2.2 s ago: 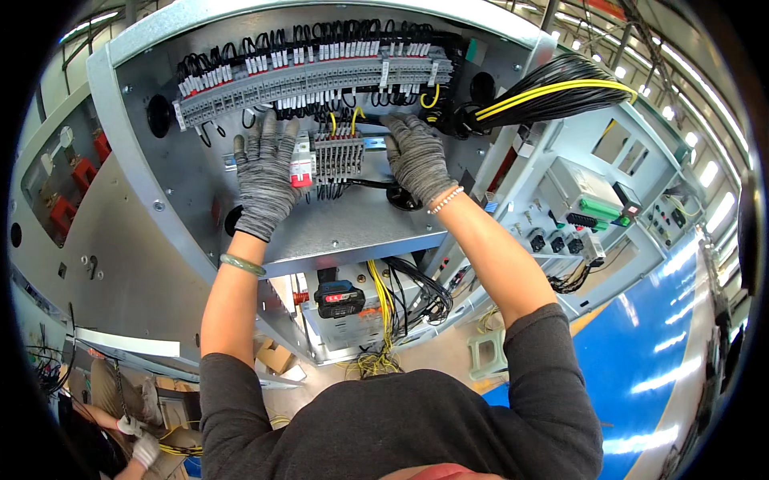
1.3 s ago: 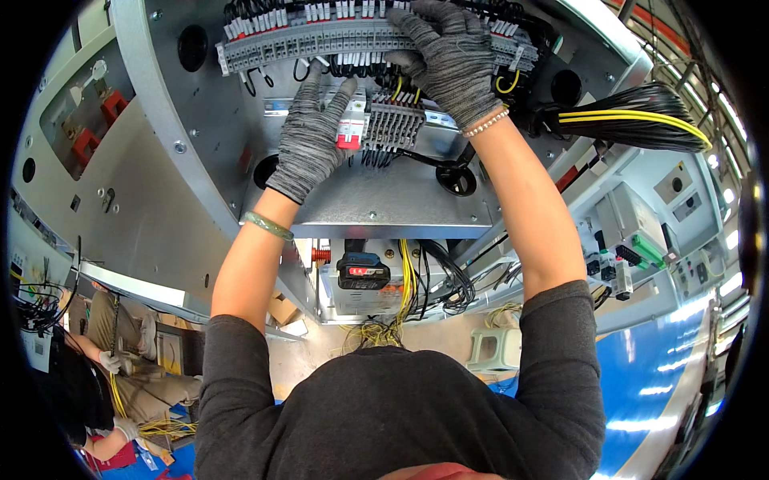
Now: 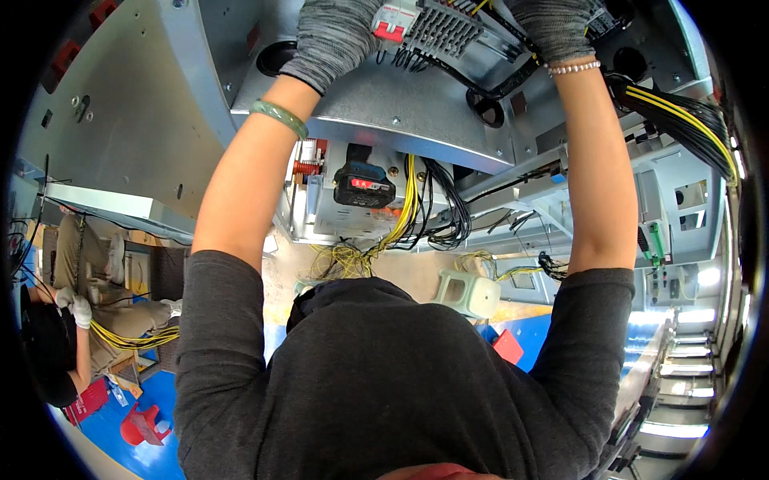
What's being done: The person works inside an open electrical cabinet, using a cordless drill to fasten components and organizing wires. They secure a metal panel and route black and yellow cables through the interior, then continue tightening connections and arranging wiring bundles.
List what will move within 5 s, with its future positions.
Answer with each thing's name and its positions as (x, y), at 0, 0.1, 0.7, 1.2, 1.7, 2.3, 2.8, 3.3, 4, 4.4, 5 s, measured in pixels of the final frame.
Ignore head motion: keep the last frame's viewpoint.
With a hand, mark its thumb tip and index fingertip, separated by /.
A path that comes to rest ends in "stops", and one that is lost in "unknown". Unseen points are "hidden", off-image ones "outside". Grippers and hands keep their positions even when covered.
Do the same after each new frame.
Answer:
blue and black cordless drill: (363, 180) (363, 180) (363, 180) (363, 180) (363, 180) (356, 176) (369, 173) (362, 176) (384, 273) (450, 300) (480, 306)
short rail with circuit breakers and terminal blocks: (421, 26) (412, 20) (404, 24) stops
left hand: (385, 36)/outside (371, 33)/outside (364, 44)/outside (369, 46)/outside (271, 205)/(251, 176) (272, 339)/(268, 342) (271, 322)/(266, 322) (263, 327)/(259, 328) (286, 241)/(281, 227) (352, 162)/(351, 139) (354, 156)/(350, 148)
right hand: outside outside (452, 145)/(465, 114) (453, 195)/(464, 174) (420, 249)/(429, 229) (344, 147)/(373, 136) (344, 146)/(356, 131) (349, 194)/(377, 182) (425, 337)/(411, 295) (433, 337)/(439, 309) (453, 322)/(453, 306)

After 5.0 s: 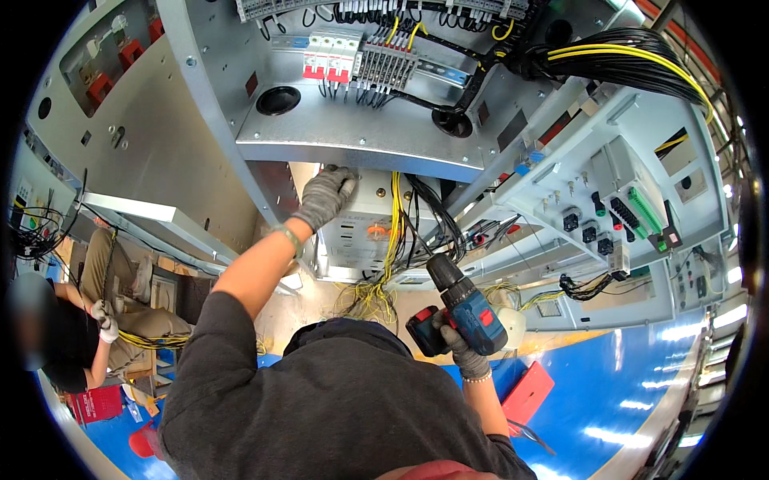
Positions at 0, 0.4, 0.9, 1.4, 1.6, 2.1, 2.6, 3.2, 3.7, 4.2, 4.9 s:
blue and black cordless drill: (466, 314) (465, 298) (463, 288) (459, 288) (439, 295) (471, 261) (480, 256) (500, 255) (499, 225) (483, 200) (462, 160)
small metal screw: hidden hidden hidden hidden hidden (409, 141) (415, 125) (446, 118) hidden hidden hidden
left hand: (353, 182)/(350, 176) (349, 170)/(362, 164) (357, 167)/(372, 162) (359, 160)/(376, 155) (364, 157)/(380, 154) (397, 128)/(405, 130) (402, 133)/(388, 102) (391, 86)/(403, 49) (395, 83)/(402, 45) (401, 82)/(400, 42) (392, 88)/(397, 45)
right hand: (438, 330)/(441, 316) (426, 308)/(429, 292) (427, 299)/(425, 290) (419, 298)/(423, 279) (420, 293)/(424, 265) (446, 274)/(432, 263) (457, 271)/(436, 259) (478, 270)/(464, 255) (469, 228)/(465, 215) (450, 195)/(452, 194) (428, 170)/(433, 176)

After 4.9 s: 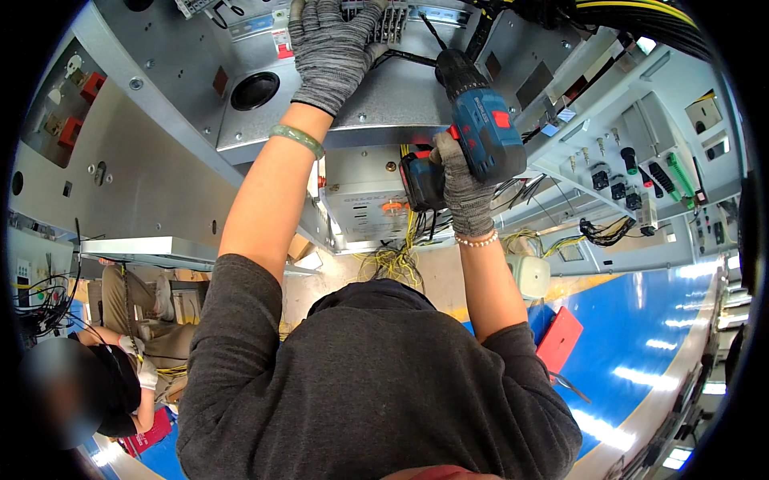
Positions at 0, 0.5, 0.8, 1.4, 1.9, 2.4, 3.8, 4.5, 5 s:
blue and black cordless drill: (479, 124) (477, 122) (459, 115) (466, 127) (435, 126) (467, 137) (489, 145) stops
right hand: (441, 138)/(446, 144) (434, 138)/(446, 130) (431, 140)/(441, 116) (449, 155)/(460, 123) (424, 159)/(453, 120) (454, 165)/(467, 128) (475, 162)/(484, 138) (471, 162)/(480, 134) (478, 164)/(487, 134)

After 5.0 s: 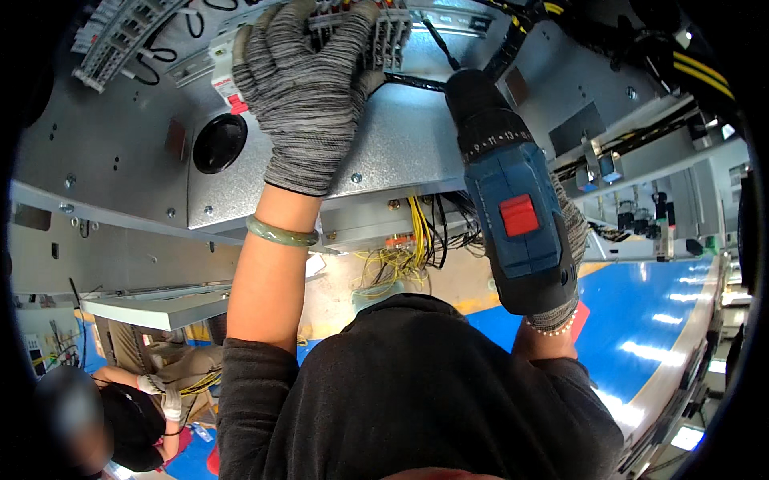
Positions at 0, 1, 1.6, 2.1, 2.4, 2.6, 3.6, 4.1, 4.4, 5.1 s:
blue and black cordless drill: (509, 198) (503, 199) (513, 199) (528, 195) (536, 195) (539, 197) (540, 197) (529, 199) stops
right hand: (498, 221)/(511, 187) (489, 225)/(505, 190) (499, 224)/(511, 187) (500, 230)/(510, 190) (510, 232)/(520, 192) (513, 236)/(524, 196) (505, 230)/(521, 193) (493, 223)/(513, 191) (498, 226)/(506, 188) (497, 225)/(508, 185)

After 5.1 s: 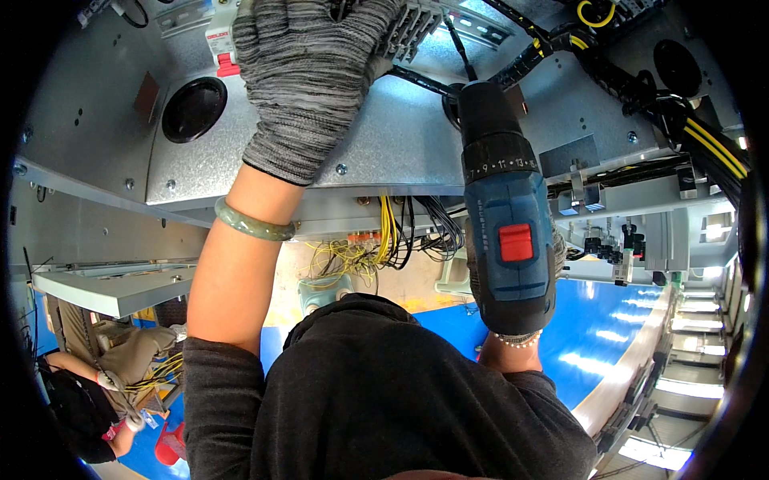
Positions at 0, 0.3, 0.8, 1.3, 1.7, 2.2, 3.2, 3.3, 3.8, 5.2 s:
blue and black cordless drill: (507, 214) (507, 215) (510, 212) (514, 208) (513, 209) (519, 212) (517, 208) (520, 208) (525, 208) (532, 208)
short rail with circuit breakers and terminal blocks: (329, 24) (330, 25) (330, 24) (329, 28) (331, 25) (327, 26) (331, 23) (330, 26) (394, 37) (405, 43)
left hand: (375, 59)/outside (373, 58)/outside (375, 58)/outside (376, 54)/outside (378, 51)/outside (373, 48)/outside (377, 47)/outside (378, 46)/outside (369, 45)/outside (378, 14)/outside
right hand: (474, 233)/(489, 196) (473, 233)/(488, 194) (475, 232)/(489, 193) (478, 232)/(491, 195) (475, 233)/(495, 199) (469, 238)/(509, 194) (473, 241)/(518, 195) (477, 241)/(524, 191) (477, 237)/(522, 184) (475, 236)/(519, 190)

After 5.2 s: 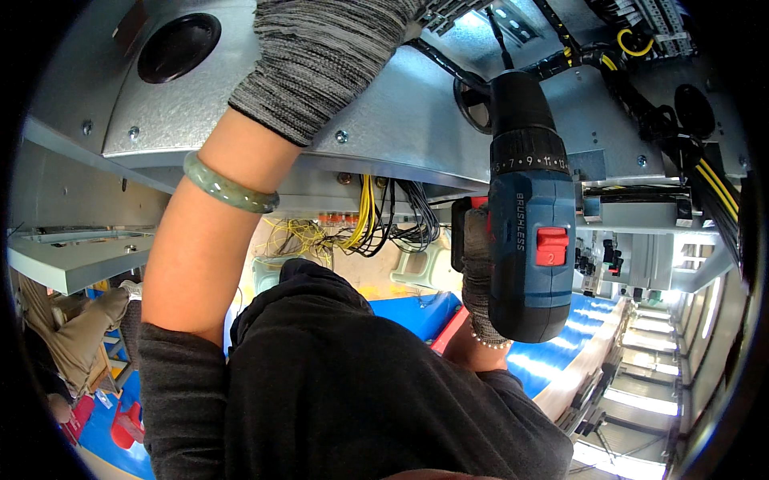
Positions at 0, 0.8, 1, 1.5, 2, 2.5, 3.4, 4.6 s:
left hand: outside (394, 21)/outside (391, 22)/outside (398, 15)/outside (411, 9)/outside (417, 10)/outside (403, 9)/outside (406, 8)/outside
right hand: (468, 232)/(520, 190) (466, 230)/(515, 191) (467, 229)/(514, 190) (468, 227)/(513, 189) (469, 227)/(511, 188) (469, 229)/(508, 191) (465, 228)/(501, 189) (466, 230)/(497, 193)

